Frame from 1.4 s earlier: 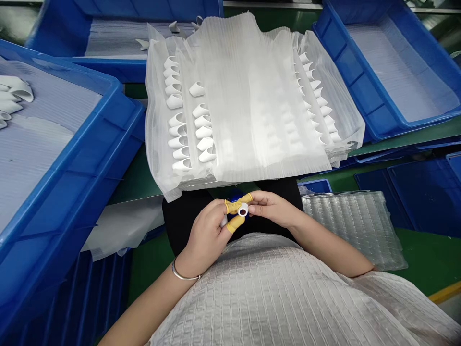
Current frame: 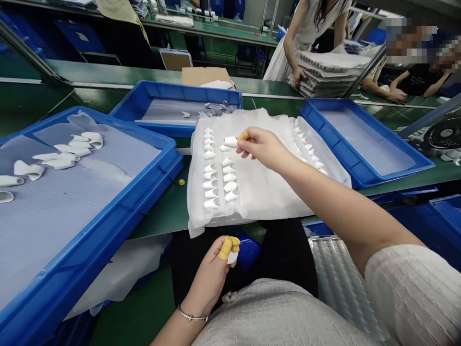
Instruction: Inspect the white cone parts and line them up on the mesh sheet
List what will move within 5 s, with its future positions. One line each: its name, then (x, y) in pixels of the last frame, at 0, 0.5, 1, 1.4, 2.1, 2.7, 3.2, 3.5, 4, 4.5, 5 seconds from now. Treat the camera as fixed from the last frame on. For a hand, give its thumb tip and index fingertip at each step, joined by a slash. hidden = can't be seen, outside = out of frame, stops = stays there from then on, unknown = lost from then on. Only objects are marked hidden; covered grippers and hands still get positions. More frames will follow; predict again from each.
white cone part: (232, 257) (226, 247) (235, 240) (259, 239) (261, 246) (258, 243) stops
left hand: (230, 237)/(237, 244) (227, 249)/(226, 238) (232, 234)/(236, 229) (261, 249)/(253, 230) (263, 255)/(257, 251) (258, 251)/(252, 246) (258, 252)/(253, 253) (256, 251)/(253, 248) (256, 251)/(252, 248) (255, 248)/(251, 250) (251, 242)/(252, 250)
right hand: (239, 146)/(240, 149) (229, 137)/(229, 140) (252, 253)/(254, 258) (264, 232)/(268, 243) (266, 223)/(268, 239) (265, 248)/(261, 235) (261, 229)/(260, 245) (263, 239)/(260, 243) (263, 253)/(257, 232) (260, 248)/(258, 242) (262, 244)/(259, 239)

